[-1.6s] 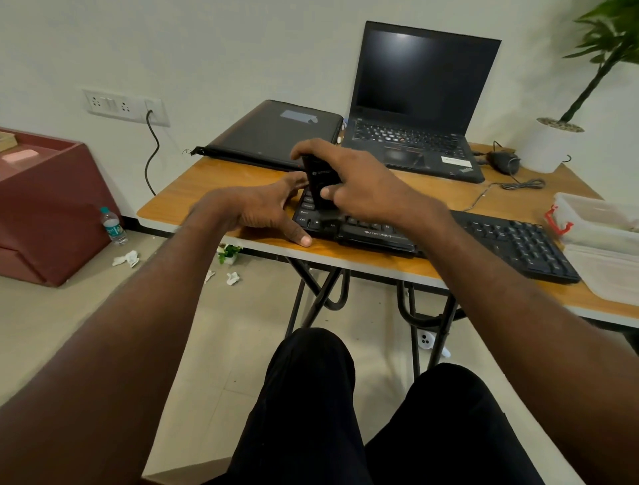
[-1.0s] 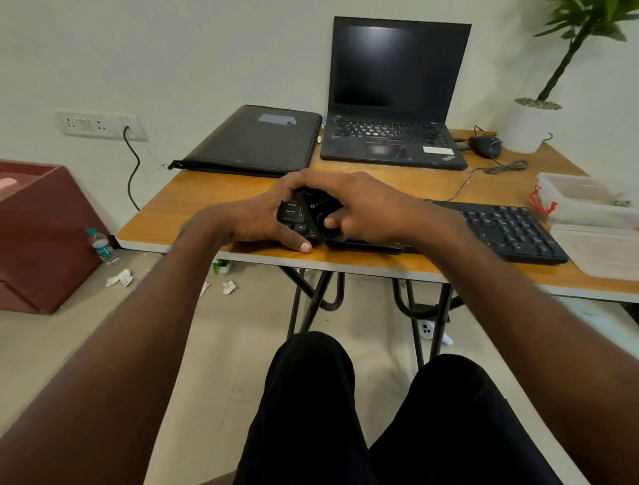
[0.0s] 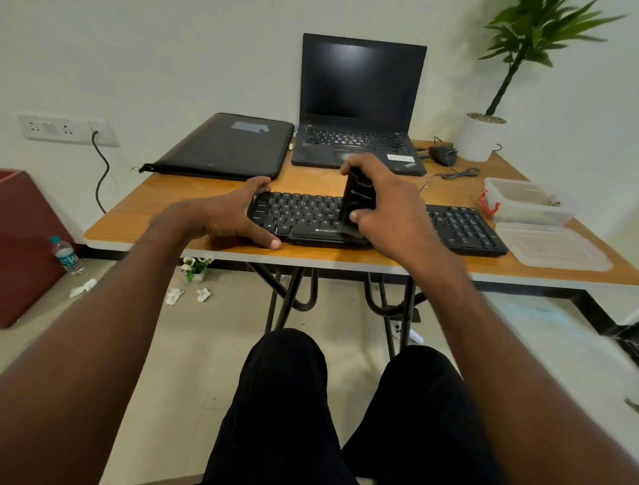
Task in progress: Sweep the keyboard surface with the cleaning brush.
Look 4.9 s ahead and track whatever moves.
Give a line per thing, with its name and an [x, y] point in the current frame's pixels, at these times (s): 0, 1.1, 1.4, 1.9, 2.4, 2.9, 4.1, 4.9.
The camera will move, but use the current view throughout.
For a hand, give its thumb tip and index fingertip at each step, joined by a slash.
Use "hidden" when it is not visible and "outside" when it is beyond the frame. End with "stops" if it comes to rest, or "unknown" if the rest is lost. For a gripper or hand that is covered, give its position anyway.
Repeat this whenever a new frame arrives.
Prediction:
black cleaning brush: [356, 202] [344, 196] [366, 204] [374, 207] [367, 203] [386, 211] [425, 215] [445, 210]
left hand: [283, 246]/[276, 181] [310, 221]/[291, 180] [324, 202]/[321, 198] [321, 199]/[315, 205] [327, 207]/[316, 206] [324, 207]/[316, 206] [352, 218]/[342, 210] [367, 212]/[362, 204]
right hand: [344, 213]/[336, 165] [345, 203]/[325, 158] [368, 214]/[347, 173] [379, 219]/[349, 185] [366, 212]/[357, 161] [382, 212]/[361, 167] [432, 218]/[407, 180] [454, 218]/[454, 172]

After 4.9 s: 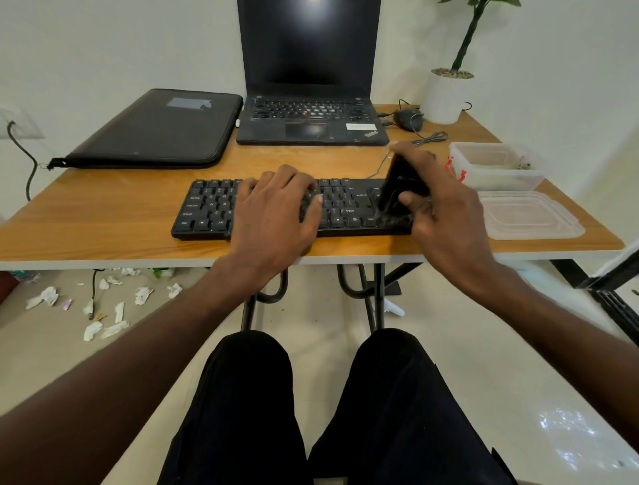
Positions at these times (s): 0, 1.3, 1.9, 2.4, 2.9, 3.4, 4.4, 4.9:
black cleaning brush: [399, 188] [422, 188] [423, 188] [472, 186] [491, 174] [479, 172] [457, 182] [446, 165]
left hand: [314, 196]/[309, 187] [350, 228]/[342, 204] [383, 227]/[377, 201] [376, 229]/[373, 207] [377, 229]/[374, 207] [376, 230]/[373, 207] [377, 214]/[366, 204] [378, 213]/[368, 203]
right hand: [410, 196]/[406, 142] [427, 206]/[416, 162] [429, 191]/[434, 141] [475, 191]/[476, 142] [491, 192]/[498, 142] [477, 184]/[486, 137] [469, 188]/[442, 154] [459, 177]/[451, 136]

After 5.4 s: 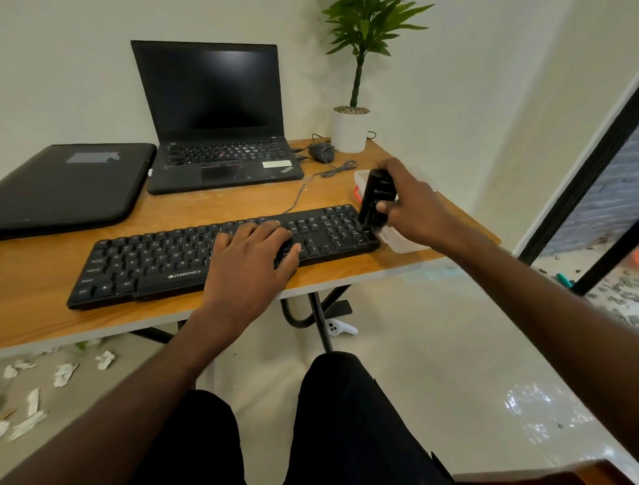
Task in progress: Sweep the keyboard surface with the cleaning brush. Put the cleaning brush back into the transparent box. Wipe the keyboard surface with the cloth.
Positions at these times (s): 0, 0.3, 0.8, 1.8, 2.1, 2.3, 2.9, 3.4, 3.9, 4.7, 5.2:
black cleaning brush: [376, 200] [398, 199] [379, 228] [384, 240] [383, 239] [380, 237] [416, 218] [419, 225] stops
pale yellow cloth: [395, 188] [395, 188] [395, 188] [395, 188] [395, 188] [395, 188] [395, 188] [395, 188] [395, 188] [394, 188] [395, 155]
left hand: [291, 248]/[284, 239] [291, 248]/[284, 237] [293, 247]/[286, 236] [297, 263]/[291, 243] [297, 262]/[291, 243] [296, 262]/[291, 243] [339, 246]/[330, 229] [365, 230]/[349, 221] [366, 232]/[351, 218] stops
right hand: [384, 206]/[377, 171] [401, 203]/[408, 168] [386, 228]/[391, 224] [379, 227]/[369, 213] [378, 234]/[369, 213] [375, 234]/[378, 212] [420, 227]/[415, 206] [436, 172]/[428, 166] [416, 185]/[429, 175] [387, 193]/[383, 190] [388, 165]/[396, 157]

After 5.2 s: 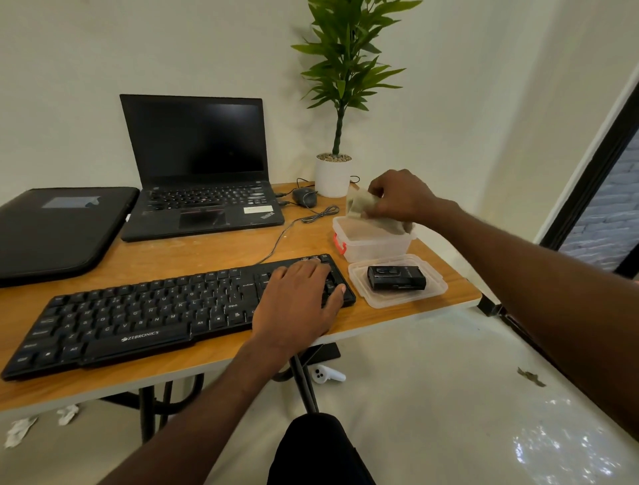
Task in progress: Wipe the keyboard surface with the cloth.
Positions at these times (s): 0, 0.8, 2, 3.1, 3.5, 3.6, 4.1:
pale yellow cloth: [369, 208] [198, 274] [72, 288] [80, 290] [46, 289] [52, 281] [52, 304]
left hand: [340, 283]/[328, 267] [59, 294]/[52, 262] [24, 309]/[45, 289] [28, 308]/[47, 292] [62, 344]/[17, 274] [64, 366]/[22, 274] [70, 370]/[28, 278]
right hand: [365, 215]/[374, 207] [196, 253]/[207, 236] [71, 288]/[79, 270] [79, 287]/[63, 293] [63, 284]/[51, 264] [64, 278]/[58, 252] [64, 303]/[52, 294]

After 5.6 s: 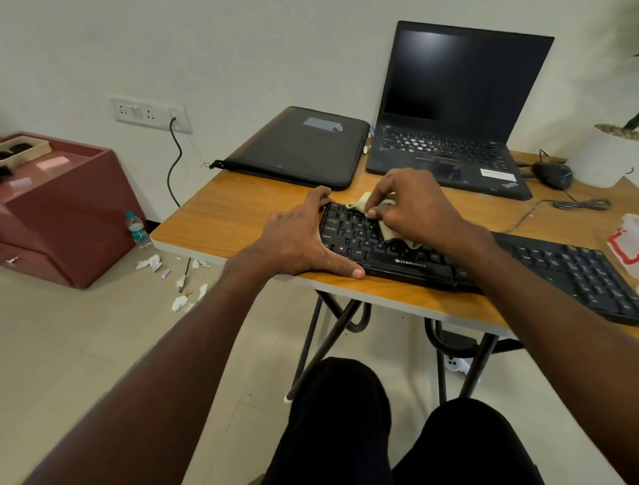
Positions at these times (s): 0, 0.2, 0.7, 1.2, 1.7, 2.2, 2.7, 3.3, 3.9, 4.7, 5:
pale yellow cloth: [376, 211] [372, 209] [357, 204] [355, 205] [344, 198] [355, 202] [340, 197] [339, 180] [340, 204] [337, 197] [341, 198]
right hand: [372, 212]/[368, 210] [378, 210]/[373, 197] [366, 211]/[360, 201] [363, 207]/[348, 198] [346, 204]/[335, 194] [357, 202]/[349, 195] [326, 207]/[324, 190] [340, 179]/[335, 168] [333, 211]/[330, 201] [340, 199]/[331, 198] [341, 201]/[335, 200]

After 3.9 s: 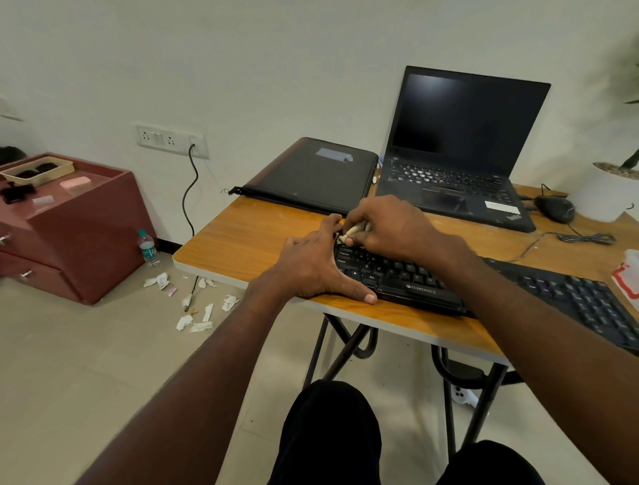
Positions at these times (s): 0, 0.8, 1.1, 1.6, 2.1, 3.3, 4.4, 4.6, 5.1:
pale yellow cloth: [352, 232] [349, 225] [353, 226] [357, 235] [363, 228] [361, 230] [380, 234] [382, 241] [391, 231]
right hand: [346, 238]/[343, 230] [352, 228]/[343, 226] [353, 229]/[347, 228] [356, 239]/[351, 224] [359, 234]/[360, 221] [360, 229]/[357, 222] [391, 236]/[372, 230] [401, 244]/[382, 242] [401, 235]/[383, 229]

